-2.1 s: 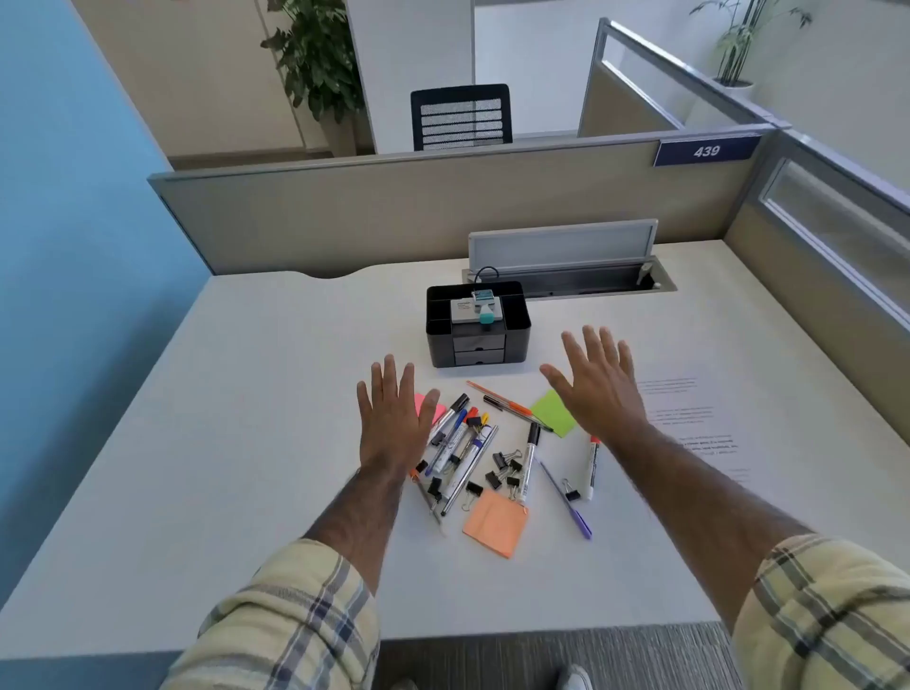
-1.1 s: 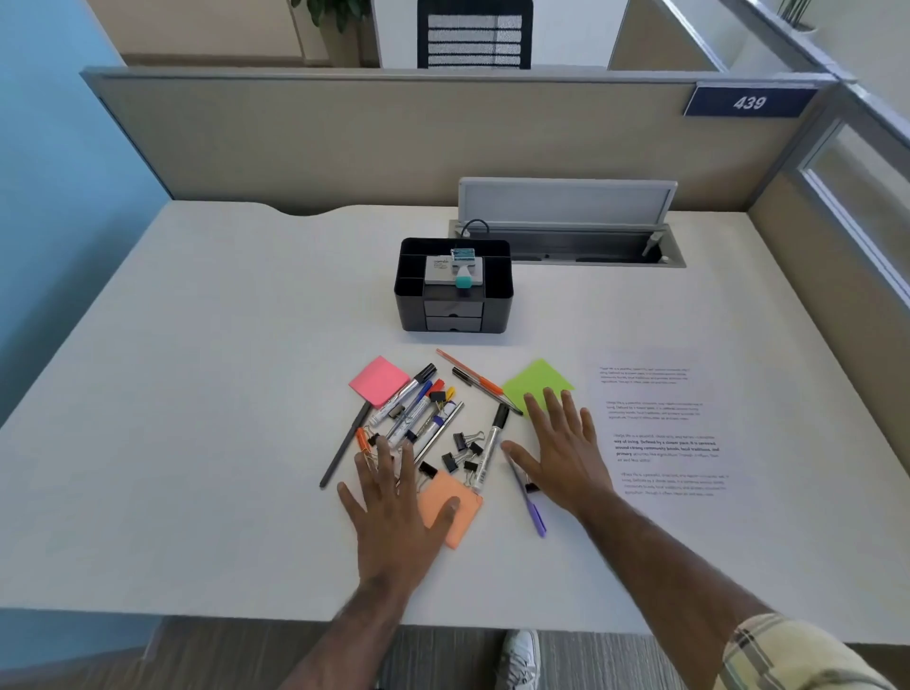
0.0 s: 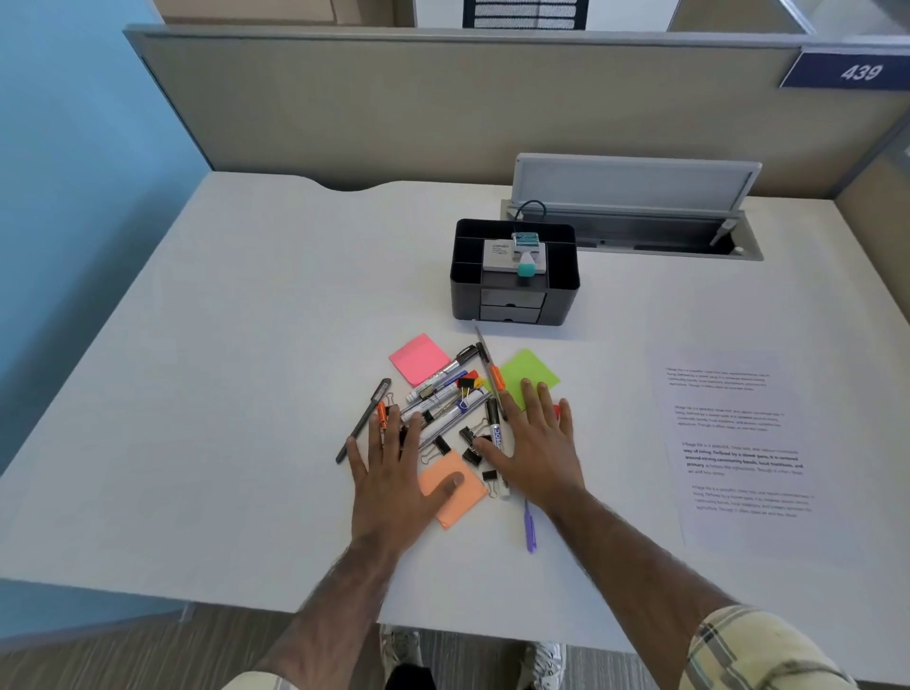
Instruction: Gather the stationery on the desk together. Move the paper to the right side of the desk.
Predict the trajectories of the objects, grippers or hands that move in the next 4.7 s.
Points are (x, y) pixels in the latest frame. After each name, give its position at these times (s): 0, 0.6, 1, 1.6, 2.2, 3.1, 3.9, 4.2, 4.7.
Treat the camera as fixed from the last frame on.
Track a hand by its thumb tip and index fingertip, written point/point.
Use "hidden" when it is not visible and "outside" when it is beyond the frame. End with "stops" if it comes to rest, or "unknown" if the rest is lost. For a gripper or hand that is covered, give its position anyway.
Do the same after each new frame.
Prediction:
printed paper sheet: (739, 444) (739, 444) (739, 444) (739, 444) (735, 442) (657, 439) (637, 446) stops
orange sticky note pad: (454, 488) (428, 481) (444, 483) (426, 486) (401, 489) stops
green sticky note pad: (525, 376) (511, 376) (515, 377) (500, 374) (492, 378) stops
red-capped white marker: (557, 414) (527, 449) (508, 472) (475, 477) (480, 468) (489, 456) stops
black-capped white marker: (495, 430) (480, 429) (473, 437) (452, 438) stops
blue-capped white marker: (452, 415) (427, 408) stops
orange-capped pen: (382, 421) (375, 439) stops
purple pen: (528, 518) (498, 497) (473, 483) (450, 481) (441, 486) (451, 472) stops
orange-capped pen: (491, 361) (468, 358) stops
black ballpoint pen: (491, 377) (467, 375) stops
silver pen: (455, 423) (430, 434) (440, 421) (431, 416) (410, 429) stops
left hand: (454, 470)/(412, 416) (520, 524)/(470, 454) (474, 499)/(423, 439) (457, 495)/(410, 434) (553, 479)/(521, 416) (617, 495)/(600, 434) (607, 495)/(593, 434) (603, 494)/(592, 432) (568, 449)/(547, 401)
right hand: (477, 434)/(504, 388) (509, 409)/(523, 384) (490, 425)/(512, 387) (457, 424)/(484, 388) (663, 441)/(666, 414) (627, 474)/(651, 435) (621, 481)/(642, 438) (619, 480)/(639, 436) (613, 453)/(622, 426)

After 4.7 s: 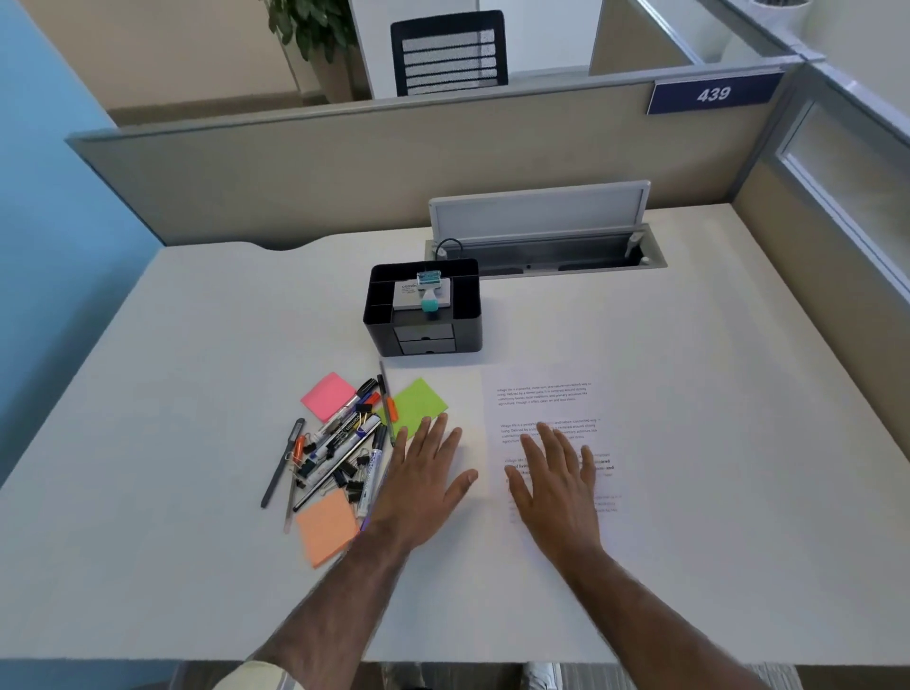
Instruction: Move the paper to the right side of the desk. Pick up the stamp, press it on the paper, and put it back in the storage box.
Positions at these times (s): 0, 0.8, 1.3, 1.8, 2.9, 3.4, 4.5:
teal-handled stamp: (429, 292) (429, 292) (435, 280) (469, 263) (427, 283) (423, 286) (456, 249)
ink pad with white lid: (414, 294) (412, 293) (419, 292) (424, 282) (407, 268) (404, 269) (414, 275)
left hand: (470, 468)/(455, 424) (404, 307)/(398, 272) (408, 308)/(409, 270) (400, 279)/(407, 268) (389, 249)/(395, 249) (388, 251)/(396, 252) (384, 273)/(391, 273)
right hand: (515, 467)/(527, 440) (414, 308)/(431, 292) (433, 279)/(438, 269) (469, 261)/(467, 245) (428, 270)/(418, 264) (429, 270)/(417, 265) (454, 248)/(455, 234)

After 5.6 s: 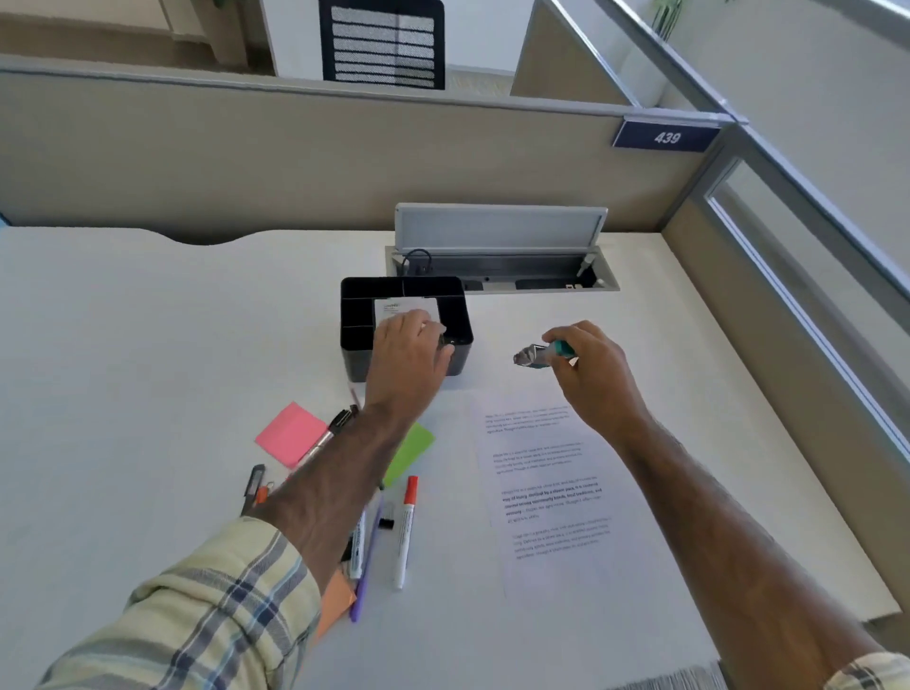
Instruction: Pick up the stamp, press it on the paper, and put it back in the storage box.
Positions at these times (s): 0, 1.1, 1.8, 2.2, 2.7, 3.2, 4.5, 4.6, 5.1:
teal-handled stamp: (543, 354) (631, 570) (619, 568) (616, 568) (622, 571) (659, 499) (419, 307) stops
left hand: (445, 350)/(437, 337) (568, 526)/(548, 470) (569, 525)/(549, 469) (568, 524)/(547, 469) (569, 525)/(548, 469) (569, 517)/(543, 463) (395, 352)/(384, 310) stops
right hand: (554, 353)/(547, 337) (646, 562)/(614, 561) (648, 573)/(617, 568) (650, 576)/(615, 567) (640, 558)/(608, 558) (673, 497)/(645, 486) (424, 335)/(424, 326) stops

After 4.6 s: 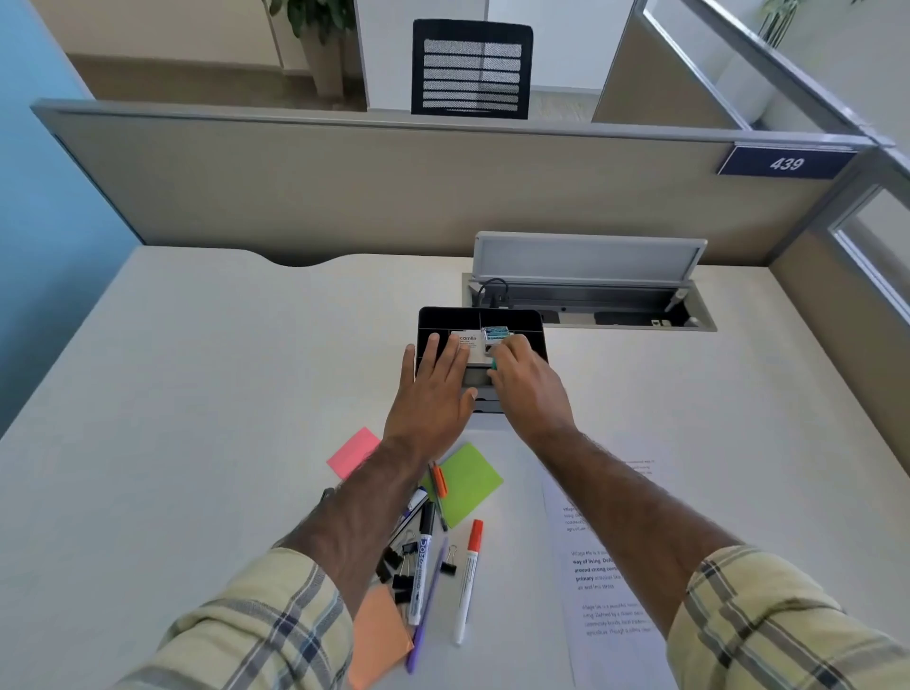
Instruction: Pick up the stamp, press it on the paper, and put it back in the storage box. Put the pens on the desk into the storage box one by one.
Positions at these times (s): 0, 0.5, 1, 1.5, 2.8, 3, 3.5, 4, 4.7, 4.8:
red-capped white marker: (468, 580) (468, 580) (468, 580) (468, 580) (492, 524) (482, 414) (444, 383) (426, 401) stops
black-capped white marker: (421, 562) (421, 562) (421, 562) (421, 562) (430, 540) (426, 536) (429, 525) (439, 473) (442, 350) (435, 362)
left hand: (469, 387)/(460, 343) (469, 389)/(460, 345) (417, 435)/(412, 396) (410, 558)/(410, 548) (431, 514)/(418, 517) (432, 515)/(412, 519) (433, 518)/(418, 521) (441, 475)/(423, 482) (397, 505)/(386, 507) (397, 518)/(386, 520)
right hand: (498, 372)/(499, 363) (493, 371)/(498, 361) (512, 415)/(511, 410) (499, 560)/(496, 542) (489, 481)/(492, 460) (496, 379)/(500, 372) (449, 369)/(451, 364) (422, 466)/(434, 452) (461, 331)/(448, 328) (457, 339)/(443, 335)

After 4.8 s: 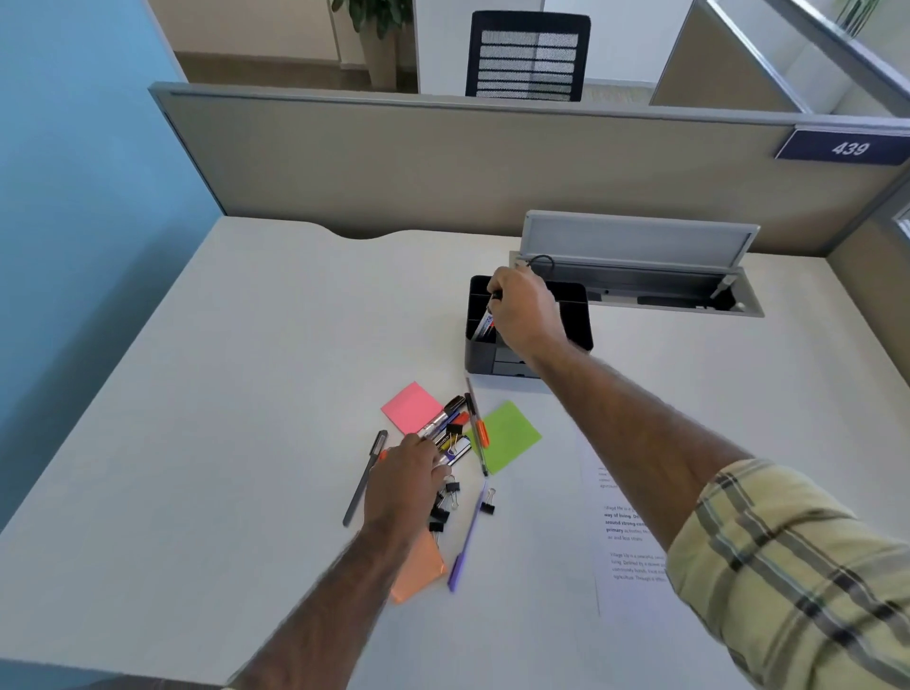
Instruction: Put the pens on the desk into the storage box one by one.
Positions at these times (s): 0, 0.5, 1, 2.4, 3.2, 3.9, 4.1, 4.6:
blue-capped white marker: (455, 450) (456, 455) (463, 440) (490, 330) stops
black-capped white marker: (445, 413) (445, 413) (445, 413) (448, 413) (461, 352) (493, 299) (484, 303) (484, 303)
red-capped white marker: hidden (453, 427) (453, 427) (453, 427) (453, 427) (453, 427) (454, 426) (460, 402)
left hand: (444, 458)/(434, 460) (445, 466)/(433, 464) (460, 445)/(448, 446) (451, 433)/(426, 421) (457, 369)/(447, 362) (453, 434)/(441, 427) (453, 433)/(440, 427) (461, 411)/(451, 413)
right hand: (508, 298)/(495, 295) (503, 334)/(497, 339) (472, 408)/(484, 404) (511, 344)/(503, 345) (475, 325)/(479, 316) (512, 284)/(497, 284) (523, 284)/(507, 283) (502, 339)/(500, 333)

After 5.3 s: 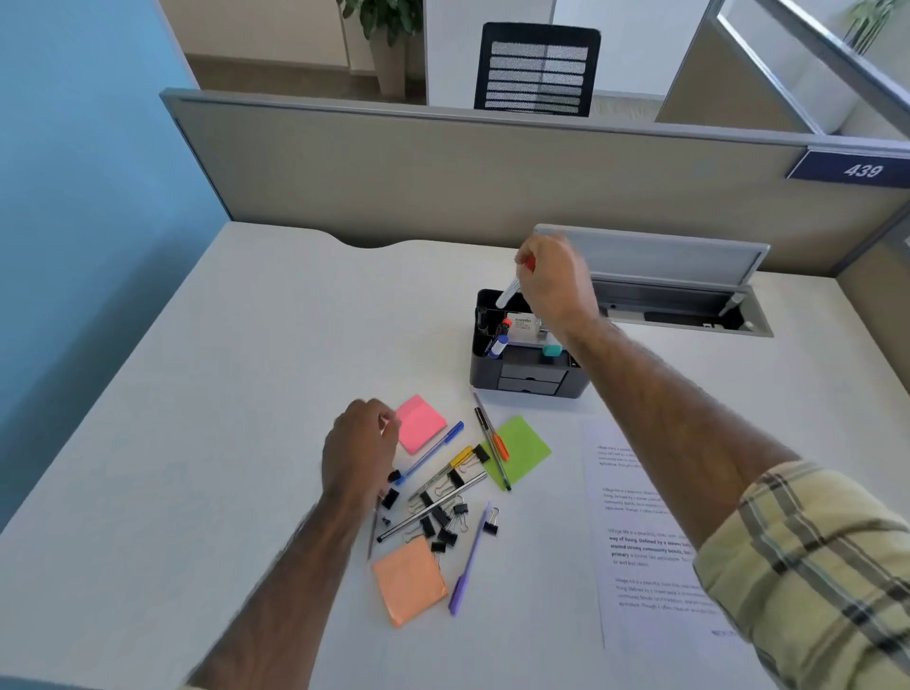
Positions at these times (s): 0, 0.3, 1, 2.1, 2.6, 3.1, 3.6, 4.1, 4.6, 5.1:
red-capped white marker: (515, 285) (500, 320) hidden hidden (501, 323) stops
dark gray pen: (373, 470) (376, 461) (378, 449) (449, 368) (524, 297) stops
orange-capped pen: (374, 526) (374, 526) (374, 526) (374, 526) (374, 526) (359, 519) (386, 454) (458, 370) (534, 282) (511, 297)
blue ballpoint pen: (431, 452) (431, 452) (431, 452) (431, 452) (431, 452) (431, 452) (431, 452) (431, 452) (446, 441) (453, 433)
left hand: (390, 420)/(390, 422) (362, 460)/(361, 463) (369, 457)/(362, 459) (447, 380)/(450, 366) (362, 458)/(339, 468) (370, 469)/(357, 474) (393, 405)/(385, 418) (446, 326)/(449, 332) (443, 448)/(431, 452) (440, 443)/(437, 443)
right hand: (537, 272)/(520, 269) (525, 306)/(507, 303) (499, 328)/(489, 326) (467, 338)/(465, 341) (547, 270)/(540, 273) (548, 287)/(534, 296) (471, 334)/(469, 322) (452, 339)/(445, 302) (552, 266)/(538, 260) (551, 274)/(535, 266)

